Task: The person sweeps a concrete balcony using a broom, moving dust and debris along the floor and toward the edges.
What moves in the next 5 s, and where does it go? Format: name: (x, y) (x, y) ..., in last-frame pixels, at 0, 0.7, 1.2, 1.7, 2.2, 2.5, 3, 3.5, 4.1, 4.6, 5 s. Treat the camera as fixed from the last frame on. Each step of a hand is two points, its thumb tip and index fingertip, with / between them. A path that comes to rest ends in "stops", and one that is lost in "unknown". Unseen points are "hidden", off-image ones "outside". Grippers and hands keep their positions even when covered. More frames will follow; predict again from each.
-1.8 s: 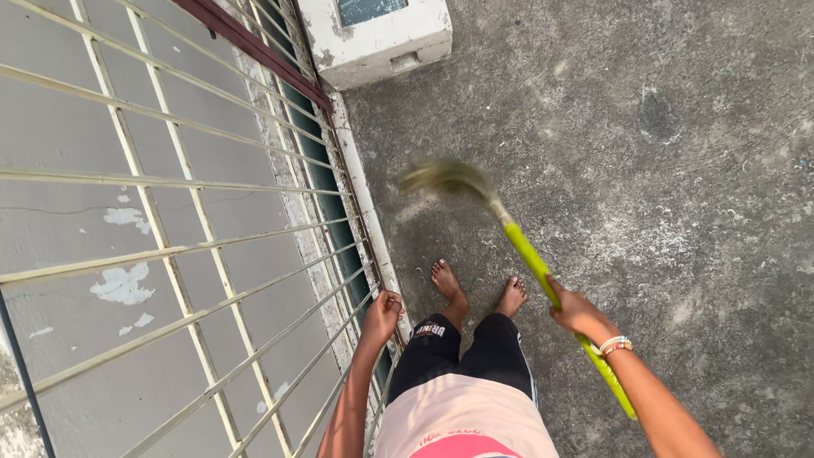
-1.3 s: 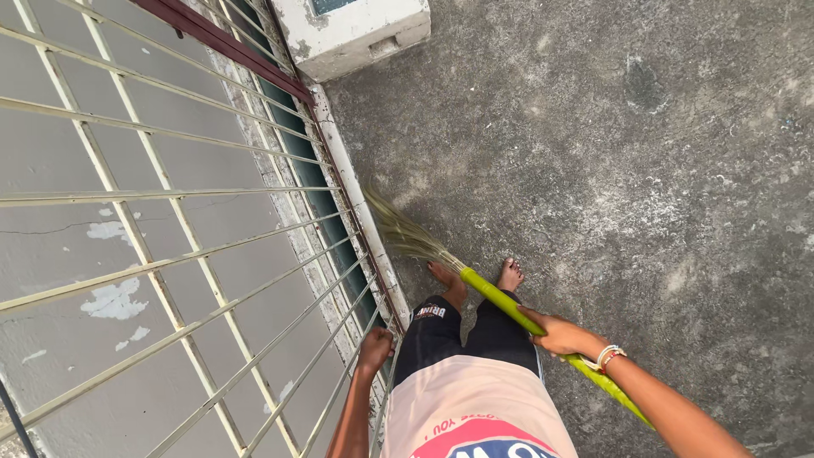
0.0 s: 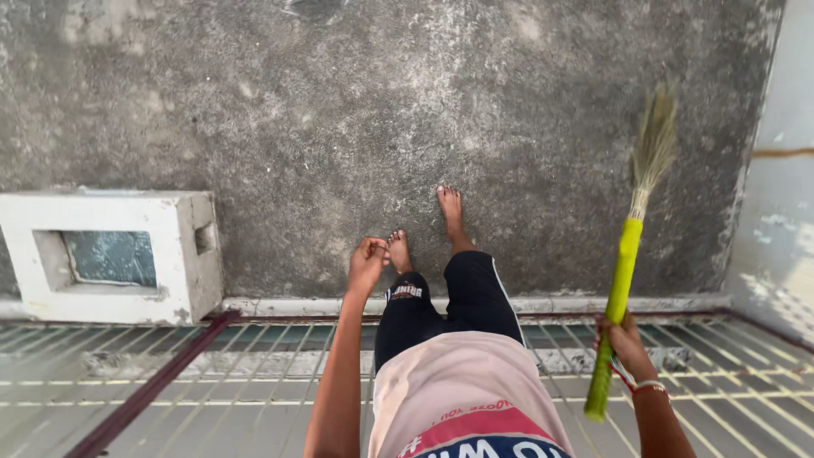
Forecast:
grass broom with lime-green handle: (627, 254) (451, 286) (557, 304) (393, 272) (491, 259) (428, 280) (298, 254) (542, 278) (523, 242) (721, 319) (599, 253)
left hand: (380, 249)/(382, 249) (368, 294)/(367, 299) (381, 297)/(380, 301) (360, 316)/(362, 317) (468, 351)/(468, 358) (433, 371)/(429, 374) (354, 352)/(342, 349) (485, 362)/(478, 360) (508, 359)/(499, 352) (643, 356)/(639, 354) (573, 336)/(570, 339)
right hand: (596, 316)/(601, 310) (476, 369)/(485, 329) (527, 373)/(549, 350) (415, 342)/(417, 309) (466, 326)/(482, 306) (409, 326)/(419, 316) (307, 312)/(314, 294) (495, 299)/(497, 298) (496, 288)/(497, 283) (673, 322)/(657, 325) (563, 288)/(582, 277)

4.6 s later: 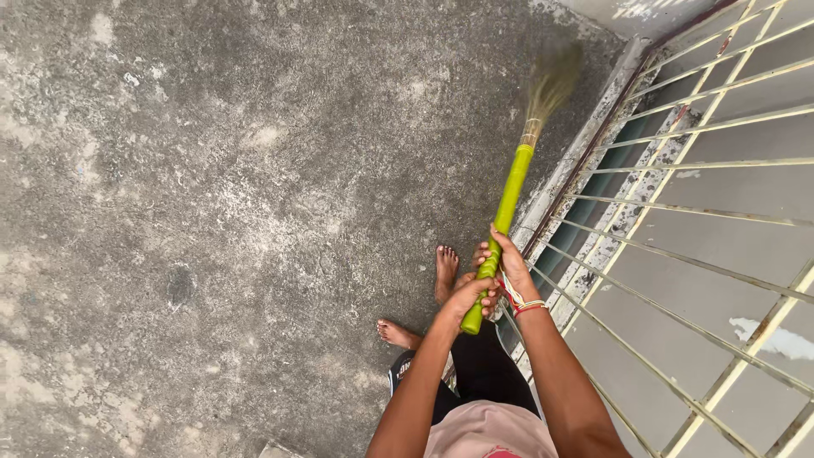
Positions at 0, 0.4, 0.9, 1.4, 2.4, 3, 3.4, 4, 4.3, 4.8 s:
grass broom with lime-green handle: (514, 182) (393, 252) (350, 258) (495, 131) (605, 77) (448, 23) (582, 53) (557, 21) (495, 27) (440, 91)
left hand: (496, 287)/(495, 288) (445, 331)/(447, 334) (487, 324)/(489, 329) (472, 240)/(465, 237) (576, 179)/(573, 182) (526, 115)/(519, 119) (575, 182)/(568, 176) (599, 116)/(590, 113) (565, 151)/(559, 149) (503, 169)/(496, 172)
right hand: (491, 229)/(487, 244) (407, 302)/(415, 273) (408, 312)/(404, 294) (459, 185)/(465, 184) (562, 130)/(565, 134) (463, 95)/(469, 95) (545, 128)/(551, 131) (540, 96)/(544, 97) (509, 110)/(515, 112) (447, 155)/(455, 159)

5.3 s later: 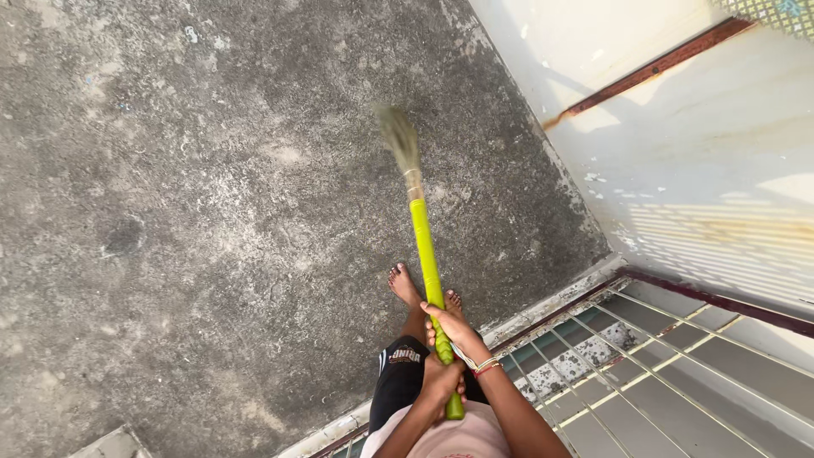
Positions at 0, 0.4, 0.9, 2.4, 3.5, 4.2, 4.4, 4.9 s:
grass broom with lime-green handle: (424, 237) (428, 238) (298, 249) (438, 233) (424, 236) (254, 354) (254, 318) (270, 333)
left hand: (459, 364)/(454, 358) (433, 333)/(428, 327) (373, 353)/(367, 353) (460, 298)/(451, 293) (457, 298)/(453, 304) (310, 383)/(308, 382) (311, 367)/(306, 360) (290, 381)/(292, 380)
right hand: (423, 308)/(430, 307) (407, 290)/(411, 293) (318, 283)/(324, 290) (429, 259)/(434, 259) (418, 259)/(424, 271) (268, 373)/(276, 366) (273, 345)/(281, 342) (267, 345)/(271, 351)

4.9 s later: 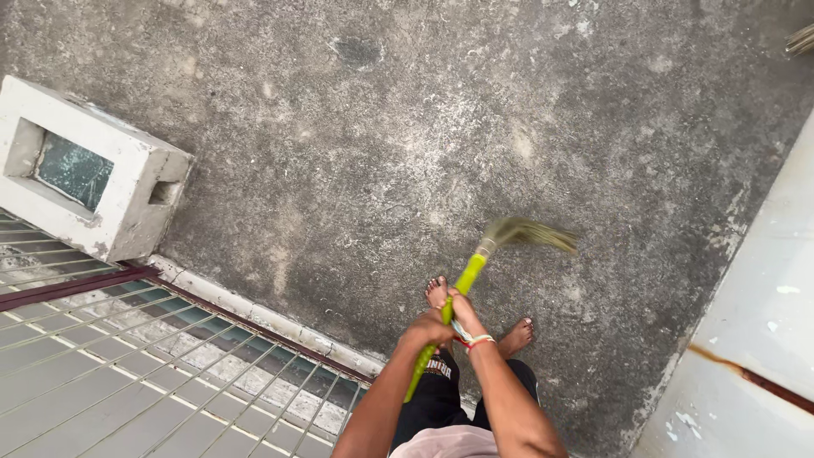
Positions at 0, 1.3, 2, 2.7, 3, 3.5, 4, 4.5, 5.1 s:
grass broom with lime-green handle: (466, 280) (419, 249) (561, 254) (322, 137) (412, 177) (247, 204) (303, 196) (122, 172) (233, 206)
left hand: (456, 335)/(446, 330) (429, 307)/(426, 305) (515, 297)/(510, 284) (365, 216)/(356, 208) (396, 255)/(393, 245) (280, 249)/(279, 248) (296, 271)/(298, 272) (190, 227)/(185, 226) (283, 206)/(283, 208)
right hand: (444, 280)/(440, 286) (400, 269)/(404, 274) (529, 249)/(521, 254) (327, 171)/(336, 164) (389, 201)/(387, 206) (239, 224)/(247, 230) (283, 219)/(286, 225) (139, 205)/(154, 210) (242, 220)/(252, 222)

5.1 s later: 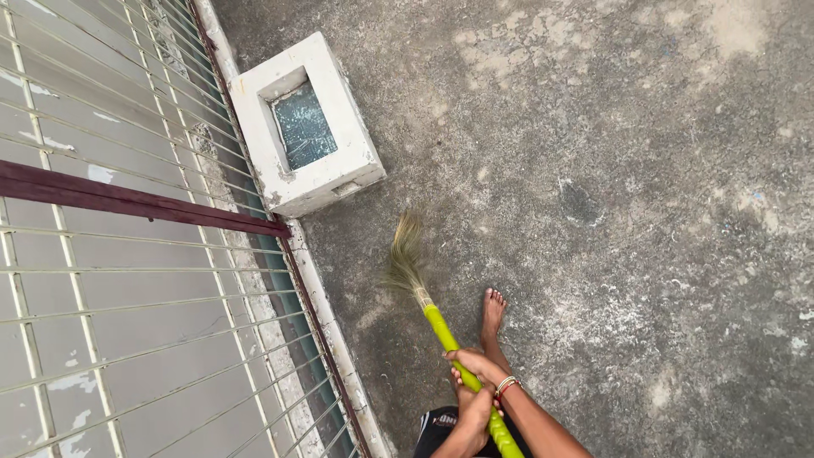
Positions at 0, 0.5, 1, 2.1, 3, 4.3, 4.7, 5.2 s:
grass broom with lime-green handle: (444, 333) (521, 168) (478, 266) (545, 322) (528, 280) (595, 353) (562, 260) outside
left hand: (492, 383)/(489, 381) (542, 264)/(535, 256) (546, 282)/(547, 283) (509, 311)/(505, 309) (469, 306)/(472, 293) (526, 374)/(551, 339) (536, 337)/(536, 334) outside
right hand: (440, 348)/(445, 354) (509, 212)/(514, 216) (489, 283)/(493, 287) (510, 306)/(505, 308) (504, 279)/(489, 280) (560, 346)/(552, 346) (537, 281)/(531, 284) outside

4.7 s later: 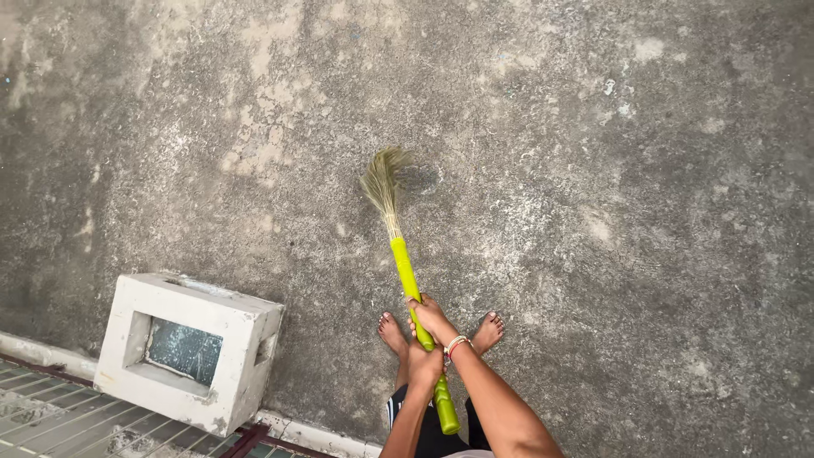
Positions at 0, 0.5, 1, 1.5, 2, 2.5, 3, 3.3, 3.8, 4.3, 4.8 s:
grass broom with lime-green handle: (406, 270) (633, 321) (522, 275) (655, 294) (620, 249) (775, 256) outside outside outside outside outside
left hand: (442, 344)/(442, 340) (589, 392)/(580, 385) (557, 350)/(554, 343) (647, 404)/(639, 391) (652, 329)/(650, 329) (793, 360)/(788, 352) outside outside outside outside outside
right hand: (410, 299)/(412, 303) (606, 333)/(600, 336) (518, 304)/(515, 307) (639, 332)/(629, 330) (613, 279)/(607, 283) (748, 293)/(735, 292) outside outside outside outside outside

